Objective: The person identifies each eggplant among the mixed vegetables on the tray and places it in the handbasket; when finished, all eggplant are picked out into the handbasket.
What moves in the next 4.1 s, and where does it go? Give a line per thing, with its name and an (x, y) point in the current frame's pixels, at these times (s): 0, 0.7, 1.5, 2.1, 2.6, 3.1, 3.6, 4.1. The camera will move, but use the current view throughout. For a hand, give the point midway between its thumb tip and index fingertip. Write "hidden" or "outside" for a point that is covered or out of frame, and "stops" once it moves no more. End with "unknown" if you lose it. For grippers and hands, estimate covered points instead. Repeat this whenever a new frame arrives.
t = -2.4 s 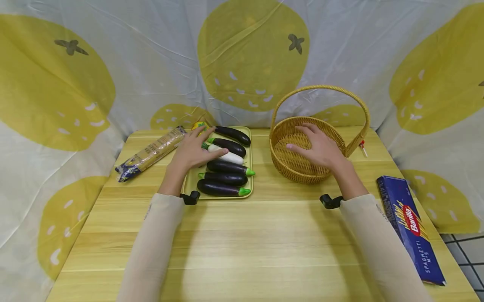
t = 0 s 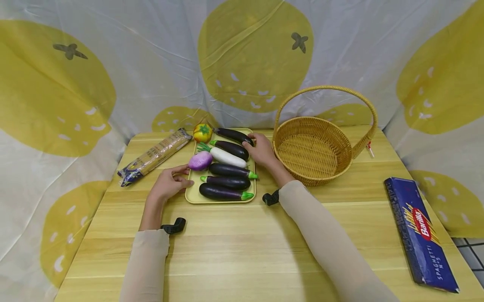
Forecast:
slender dark eggplant with gray stem: (234, 136) (235, 136) (235, 133) (246, 133) (272, 136) (306, 136) stops
right hand: (240, 138) (241, 138) (243, 132) (258, 134) (289, 139) (322, 138) (326, 137) (321, 135)

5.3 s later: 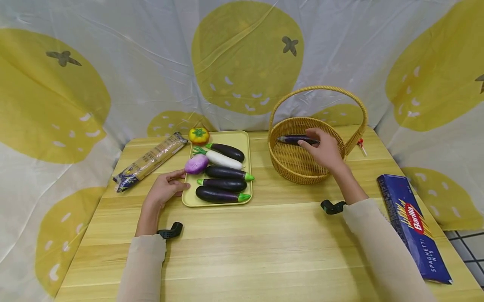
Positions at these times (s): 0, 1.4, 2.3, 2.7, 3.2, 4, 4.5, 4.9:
dark eggplant with green stem: (226, 151) (226, 151) (225, 151) (227, 150) (230, 147) (261, 144) (292, 145) (300, 147)
right hand: (298, 136) (236, 148) (230, 150) (229, 151) (235, 148) (270, 147) (300, 147) (308, 148)

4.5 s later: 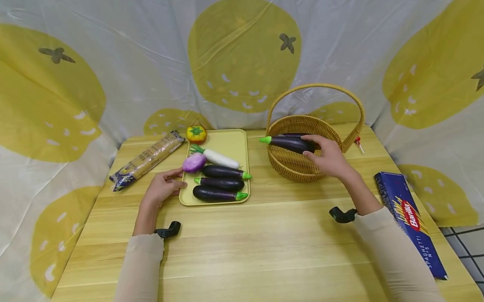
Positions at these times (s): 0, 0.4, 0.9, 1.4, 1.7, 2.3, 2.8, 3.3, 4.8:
right hand: (298, 146) (306, 146) (303, 144) (301, 142) (295, 142) (267, 152) (245, 164) (236, 171) (235, 168)

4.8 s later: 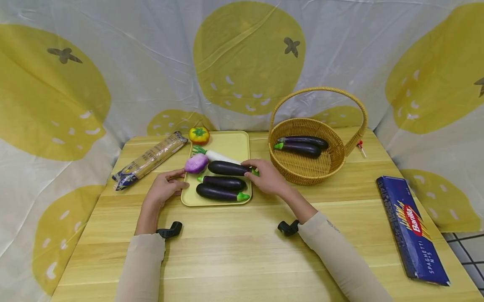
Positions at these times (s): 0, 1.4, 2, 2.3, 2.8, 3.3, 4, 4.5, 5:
dark eggplant with green stem: (231, 169) (299, 148) (295, 152) stops
right hand: (237, 169) (307, 151) (303, 153) (301, 153) (298, 151) (276, 157) (246, 171) (240, 176) (233, 179)

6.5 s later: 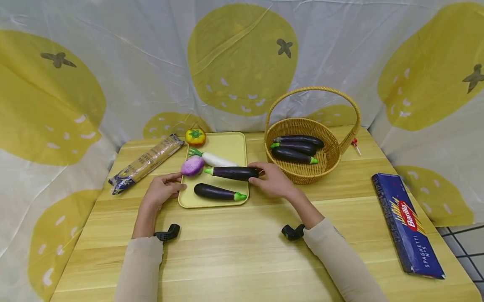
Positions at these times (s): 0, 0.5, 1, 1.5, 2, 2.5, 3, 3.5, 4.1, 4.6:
dark eggplant with green stem: (234, 173) (260, 158) (290, 154) (299, 160) (296, 167) stops
right hand: (244, 173) (271, 162) (300, 156) (309, 161) (306, 160) (297, 157) (268, 168) (245, 177) (231, 187) (224, 192)

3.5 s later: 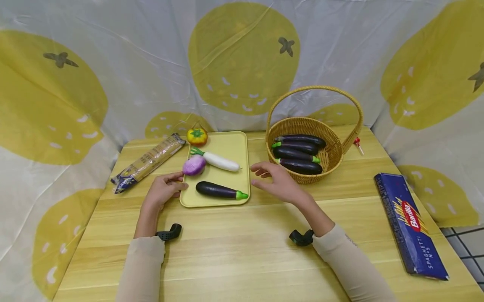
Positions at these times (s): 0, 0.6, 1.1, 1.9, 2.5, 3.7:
dark eggplant with green stem: (220, 191) (220, 191) (220, 190) (220, 191) (237, 173) (295, 142)
right hand: (246, 176) (232, 187) (225, 192) (228, 194) (248, 176) (304, 143)

